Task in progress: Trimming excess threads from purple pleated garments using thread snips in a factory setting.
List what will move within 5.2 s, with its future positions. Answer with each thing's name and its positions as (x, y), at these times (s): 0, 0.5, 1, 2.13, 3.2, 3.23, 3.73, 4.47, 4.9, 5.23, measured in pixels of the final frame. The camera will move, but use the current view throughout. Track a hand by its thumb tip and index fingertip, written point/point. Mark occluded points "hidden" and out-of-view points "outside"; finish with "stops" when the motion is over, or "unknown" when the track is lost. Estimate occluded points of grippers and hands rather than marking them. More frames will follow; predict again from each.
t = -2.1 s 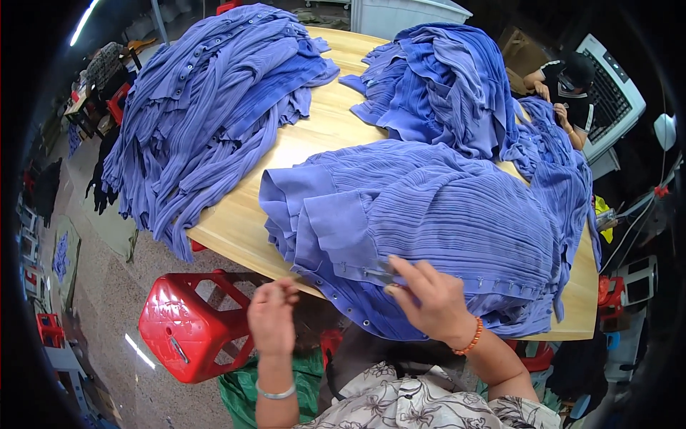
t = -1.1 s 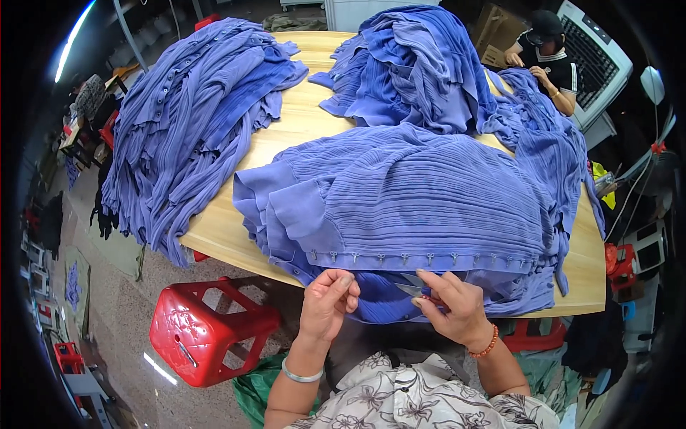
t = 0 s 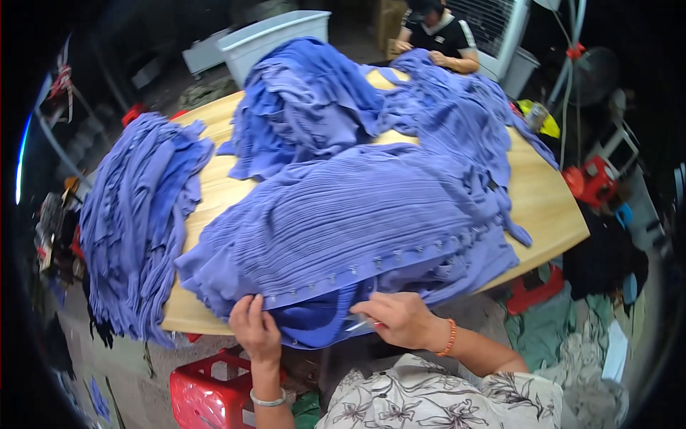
red-handled thread snips: (364, 322) (284, 322) (423, 242) (473, 184) hidden hidden hidden (480, 191) (469, 191) (472, 190)
purple pleated cardigan: (348, 225) (376, 230) (379, 217) (389, 204) (455, 180) (456, 181) (411, 210) (418, 193) stops
left hand: (261, 312)/(258, 296) (241, 320)/(239, 309) (195, 299)/(196, 295) (191, 248)/(188, 241) (417, 182)/(422, 176) (416, 181)/(420, 175) (432, 185)/(427, 185) (453, 180)/(453, 189) (453, 186)/(454, 194) (448, 184)/(448, 193)
right hand: (370, 319)/(358, 311) (296, 315)/(284, 298) (431, 243)/(422, 221) (467, 188)/(459, 192) (436, 181)/(438, 181) (435, 180)/(436, 180) (448, 174)/(443, 179) (478, 201)/(489, 175) (469, 204)/(477, 181) (470, 202)/(481, 178)

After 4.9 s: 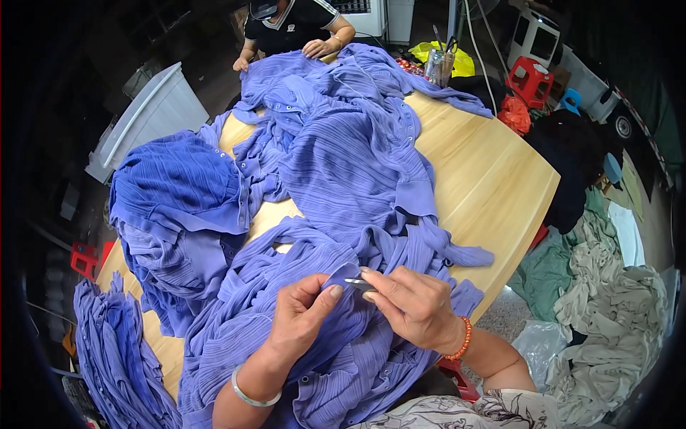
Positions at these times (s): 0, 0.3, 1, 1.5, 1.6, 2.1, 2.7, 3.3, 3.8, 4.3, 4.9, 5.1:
red-handled thread snips: (362, 283) (364, 282) (340, 265) (383, 253) (375, 258) (375, 267) (345, 287) (360, 274) (357, 257) (364, 256) (374, 255) (374, 255)
purple pleated cardigan: (305, 322) (302, 319) (323, 299) (324, 315) (308, 330) (306, 324) (305, 324) (302, 326) (293, 333) (293, 342) stops
left hand: (337, 286)/(346, 289) (331, 287)/(339, 291) (313, 274)/(319, 283) (335, 301)/(332, 304) (326, 299)/(331, 295) (309, 288)/(321, 292) (305, 288)/(319, 291) (309, 286)/(322, 292) (314, 311)/(320, 295) (312, 319)/(319, 313) (287, 370)/(283, 357) (281, 371)/(279, 359)
right hand: (370, 297)/(366, 266) (369, 296)/(370, 260) (329, 280)/(336, 265) (364, 263)/(367, 268) (355, 266)/(357, 269) (360, 280)/(359, 244) (353, 301)/(345, 271) (342, 291)/(342, 259) (337, 275)/(338, 283) (343, 273)/(347, 280) (353, 272)/(359, 280) (354, 272)/(360, 281)

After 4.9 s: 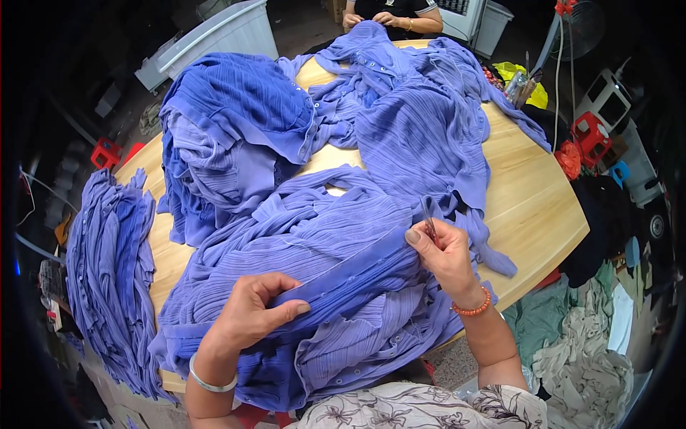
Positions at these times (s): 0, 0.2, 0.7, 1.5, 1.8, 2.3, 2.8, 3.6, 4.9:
red-handled thread snips: (430, 223) (430, 224) (433, 221) (424, 227) (418, 246) (398, 281) (391, 293) (363, 292) (415, 281)
purple pleated cardigan: (322, 279) (320, 279) (324, 272) (320, 269) (320, 266) (320, 266) (322, 265) (320, 265) (311, 289)
left hand: (306, 307)/(305, 294) (299, 307)/(299, 295) (340, 285)/(339, 258) (345, 289)/(347, 274) (336, 293)/(342, 282) (343, 291)/(341, 279) (336, 293)/(342, 284) (337, 301)/(341, 293) unknown
right hand: (407, 231)/(406, 242) (407, 232)/(407, 244) (412, 229)/(411, 241) (404, 234)/(405, 241) (399, 257)/(406, 228) (397, 296)/(401, 260) (390, 308)/(393, 270) (375, 309)/(373, 275) (412, 296)/(418, 264)

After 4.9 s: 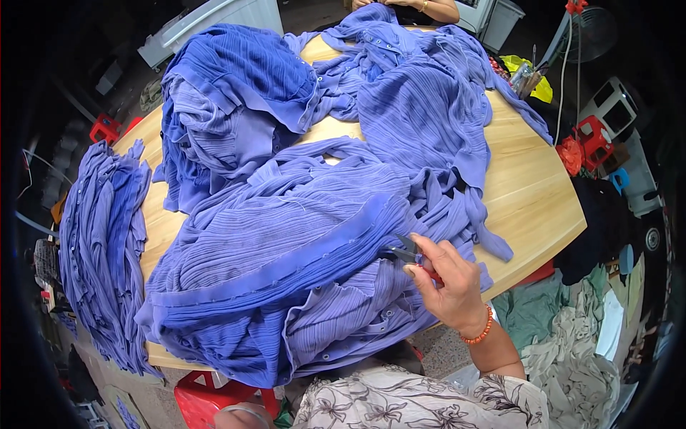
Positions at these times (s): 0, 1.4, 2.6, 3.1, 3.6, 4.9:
red-handled thread snips: (409, 254) (354, 276) (341, 275) (366, 258) (371, 261) (337, 240)
purple pleated cardigan: (300, 257) (294, 251) (297, 251) (297, 260) (297, 260) (283, 259)
right hand: (406, 270)/(414, 236) (358, 293)/(357, 253) (350, 291)/(347, 254) (367, 274)/(369, 236) (369, 276)/(370, 238) (334, 256)/(327, 220)

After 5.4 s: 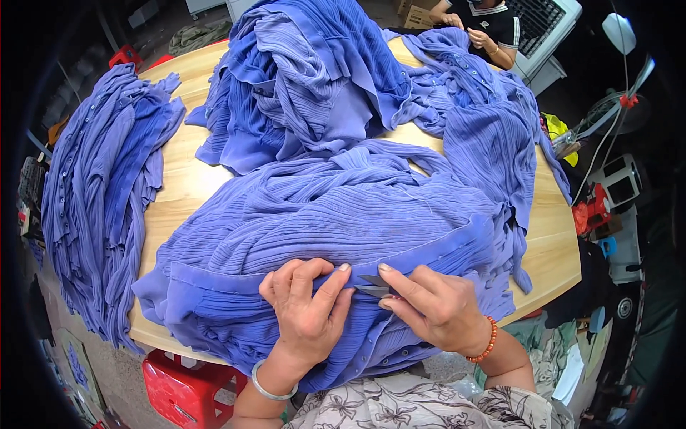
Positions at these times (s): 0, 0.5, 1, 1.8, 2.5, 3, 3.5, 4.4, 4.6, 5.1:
red-handled thread snips: (378, 287) (376, 288) (377, 288) (380, 286) (381, 289) (373, 299) (365, 304) (399, 277) (400, 280) (395, 288)
purple pleated cardigan: (338, 252) (338, 252) (338, 252) (338, 252) (339, 253) (341, 256) (340, 259) (324, 260) stops
left hand: (346, 291)/(346, 269) (343, 289)/(350, 274) (342, 288)/(350, 275) (342, 291)/(345, 277) (333, 296)/(342, 289) (340, 306)/(342, 299) (340, 313)/(343, 310) (320, 314)/(308, 302) (326, 306)/(315, 296) (320, 298)/(319, 297)
right hand: (388, 304)/(385, 268) (388, 303)/(381, 270) (390, 302)/(382, 273) (392, 299)/(385, 271) (391, 302)/(384, 272) (389, 313)/(382, 282) (383, 317)/(374, 290) (400, 292)/(404, 258) (401, 294)/(404, 260) (398, 301)/(400, 268)

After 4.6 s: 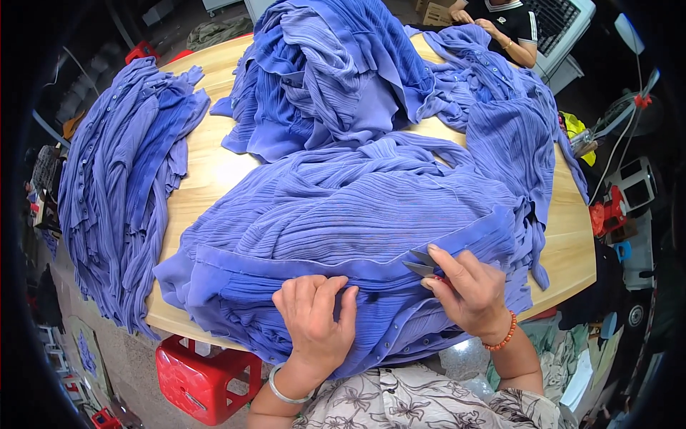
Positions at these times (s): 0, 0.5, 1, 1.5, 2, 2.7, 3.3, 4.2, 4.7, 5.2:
red-handled thread snips: (427, 267) (422, 275) (378, 294) (373, 290) (377, 287) (371, 290) (370, 292) (408, 253) (369, 290) (317, 294)
purple pleated cardigan: (352, 249) (350, 250) (352, 251) (354, 252) (353, 251) (350, 250) (349, 252) (335, 252) stops
left hand: (353, 292)/(342, 281) (347, 284)/(346, 283) (345, 300)/(344, 297) (346, 303)/(342, 299) (347, 292)/(344, 288) (345, 297)/(346, 299) (346, 301)/(346, 301) (298, 287)/(290, 284) (299, 302)/(295, 300) (301, 304)/(296, 304)
right hand: (427, 281)/(431, 247) (423, 289)/(427, 254) (393, 309)/(387, 277) (387, 306)/(380, 272) (390, 303)/(384, 268) (391, 301)/(379, 273) (393, 302)/(379, 277) (397, 266)/(404, 229) (375, 305)/(372, 268) (338, 307)/(320, 279)

